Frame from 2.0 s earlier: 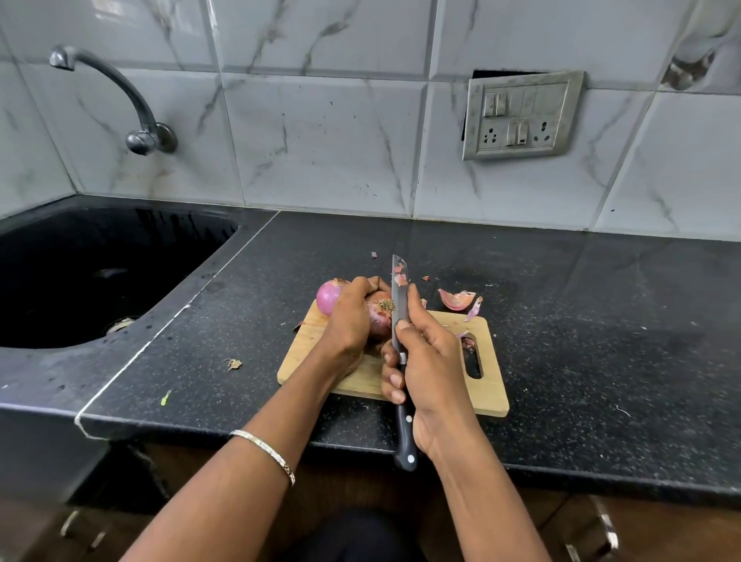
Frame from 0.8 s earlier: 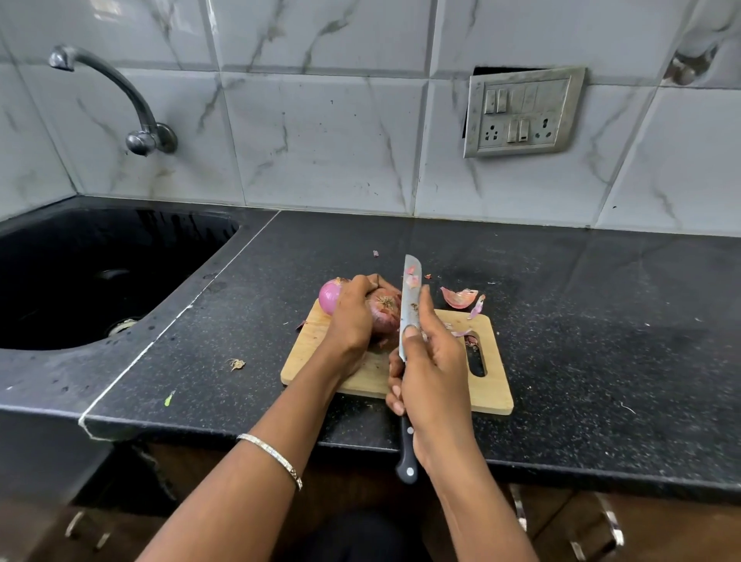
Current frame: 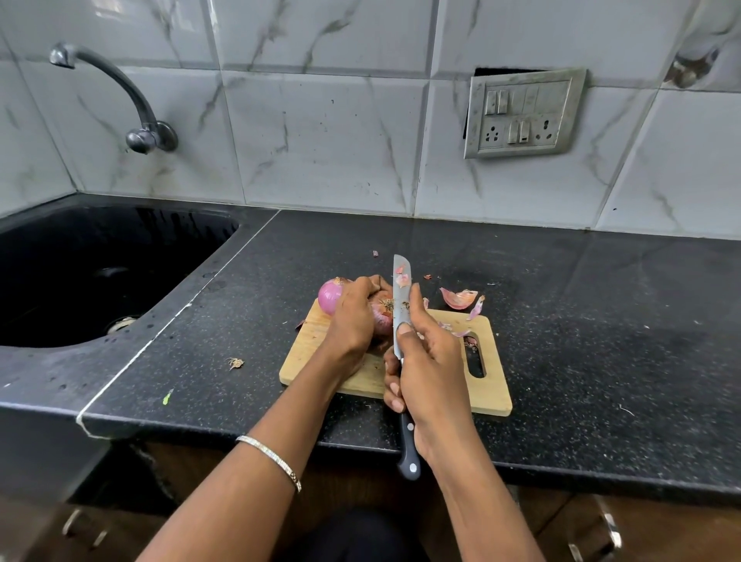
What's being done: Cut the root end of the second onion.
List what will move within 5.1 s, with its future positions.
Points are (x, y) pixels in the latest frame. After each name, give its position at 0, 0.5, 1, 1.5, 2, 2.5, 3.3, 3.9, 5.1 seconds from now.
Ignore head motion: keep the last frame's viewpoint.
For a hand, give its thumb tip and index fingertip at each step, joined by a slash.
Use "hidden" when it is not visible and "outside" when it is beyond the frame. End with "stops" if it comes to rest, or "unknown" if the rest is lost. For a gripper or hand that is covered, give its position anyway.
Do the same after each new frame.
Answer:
black-handled knife: (402, 355) (398, 346) (407, 350) (399, 362) (402, 363) (401, 347) (406, 353) (400, 361) (427, 340)
right hand: (406, 322)/(407, 274) (404, 317)/(405, 269) (411, 316)/(415, 267) (404, 327)/(405, 277) (408, 330)/(405, 282) (407, 317)/(403, 274) (406, 326)/(405, 270) (402, 328)/(398, 276) (422, 318)/(418, 268)

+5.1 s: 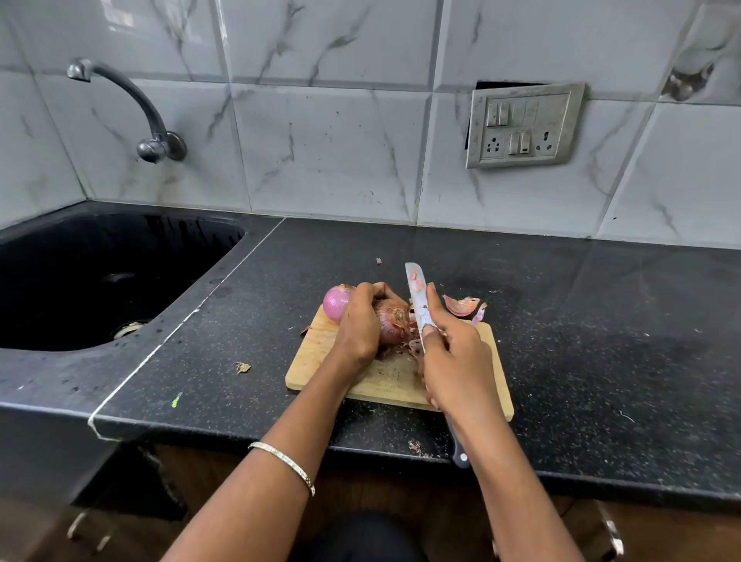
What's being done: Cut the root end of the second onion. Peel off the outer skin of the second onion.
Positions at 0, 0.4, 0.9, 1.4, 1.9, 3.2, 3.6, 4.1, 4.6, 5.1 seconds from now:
black-handled knife: (431, 345) (435, 344) (432, 339) (459, 325) (486, 336) (547, 378) stops
red onion with skin: (391, 321) (390, 322) (387, 320) (389, 317) (392, 307) (410, 306) (410, 308) (412, 306) (418, 314) (419, 307)
left hand: (376, 285)/(404, 310) (378, 290)/(411, 309) (373, 286)/(404, 305) (393, 289)/(402, 302) (405, 309)/(398, 289) (430, 320)/(414, 279) (426, 323)/(416, 285) (431, 318)/(414, 281) (435, 330)/(427, 290) (435, 319)/(418, 283)
right hand: (425, 324)/(421, 275) (430, 322)/(424, 275) (433, 327)/(426, 277) (455, 316)/(467, 268) (474, 330)/(474, 322) (422, 300)/(426, 291) (426, 297)/(428, 296) (435, 298)/(431, 288) (432, 303)/(431, 298) (443, 291)/(439, 294)

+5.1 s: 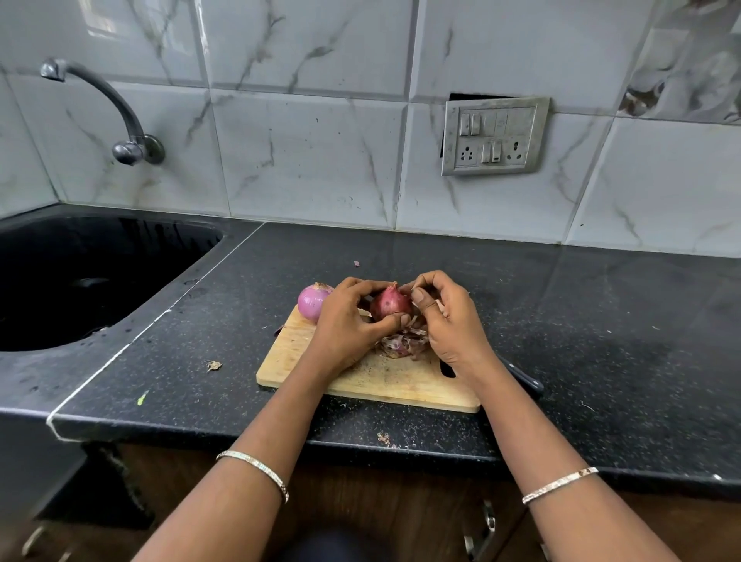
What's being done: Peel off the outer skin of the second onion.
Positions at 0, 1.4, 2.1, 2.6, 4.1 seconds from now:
left hand: (406, 316)/(390, 282) (404, 306)/(387, 277) (382, 302)/(384, 277) (393, 303)/(390, 278) (381, 296)/(382, 271)
right hand: (415, 289)/(410, 291) (419, 294)/(416, 284) (398, 301)/(401, 291) (405, 300)/(401, 298) (424, 293)/(417, 286)

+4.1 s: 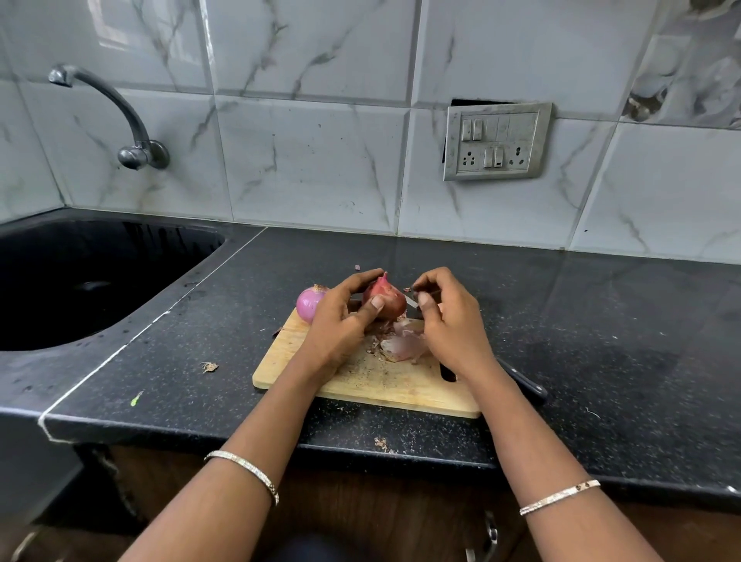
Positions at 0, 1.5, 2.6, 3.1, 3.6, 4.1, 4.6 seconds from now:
left hand: (380, 299)/(382, 273) (395, 307)/(384, 277) (402, 328)/(386, 288) (402, 332)/(390, 288) (400, 334)/(389, 290) (398, 310)/(385, 287) (392, 311)/(383, 284)
right hand: (424, 296)/(417, 288) (402, 300)/(405, 289) (419, 301)/(411, 293) (396, 307)/(399, 299) (396, 311)/(398, 305) (394, 322)/(398, 294) (392, 321)/(400, 313)

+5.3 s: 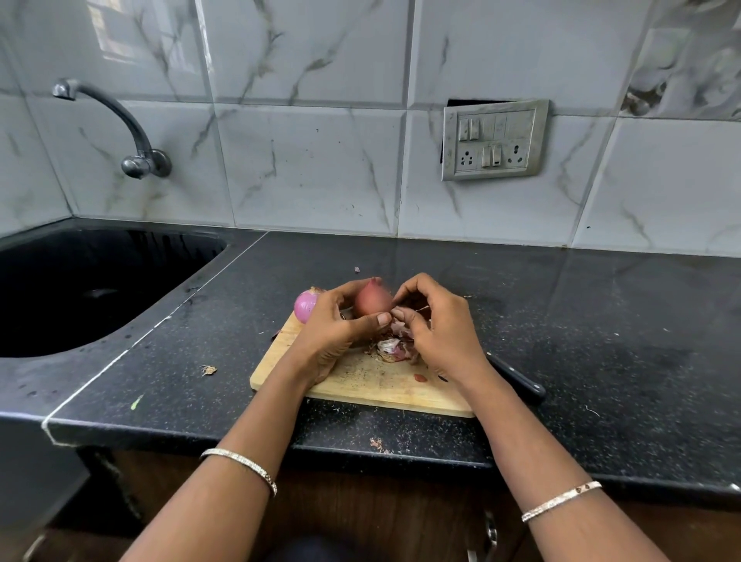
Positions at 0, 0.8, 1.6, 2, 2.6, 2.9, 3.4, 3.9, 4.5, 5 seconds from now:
left hand: (392, 321)/(382, 284) (388, 302)/(384, 288) (377, 289)/(391, 293) (370, 284)/(392, 295) (370, 283)/(392, 296) (365, 276)/(388, 296) (368, 277)/(392, 301) (373, 280)/(392, 294) (384, 290)/(383, 298) (379, 287)/(379, 304)
right hand: (401, 309)/(398, 303) (389, 312)/(398, 295) (393, 304)/(397, 296) (390, 310)/(394, 296) (407, 304)/(405, 304) (396, 310)/(390, 289) (378, 321)/(384, 285) (401, 323)/(394, 278) (391, 318)/(387, 289) (388, 318)/(383, 291)

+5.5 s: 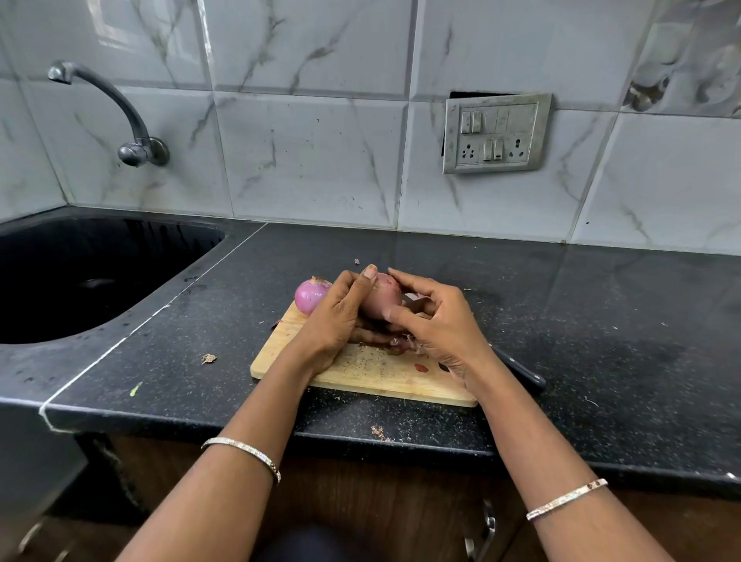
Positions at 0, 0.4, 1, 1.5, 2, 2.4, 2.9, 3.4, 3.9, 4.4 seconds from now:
left hand: (375, 270)/(381, 286) (386, 276)/(396, 284) (380, 276)/(388, 294) (382, 276)/(376, 285) (386, 287)/(381, 278) (398, 320)/(377, 280) (401, 324)/(375, 282) (401, 320)/(370, 281) (404, 323)/(375, 285) (395, 306)/(387, 288)
right hand: (384, 311)/(388, 272) (399, 288)/(393, 279) (397, 289)/(395, 275) (385, 307)/(402, 287) (389, 297)/(397, 290) (406, 295)/(402, 286) (405, 293)/(403, 288) (399, 290)/(400, 289) (405, 294)/(403, 295) (413, 289)/(410, 292)

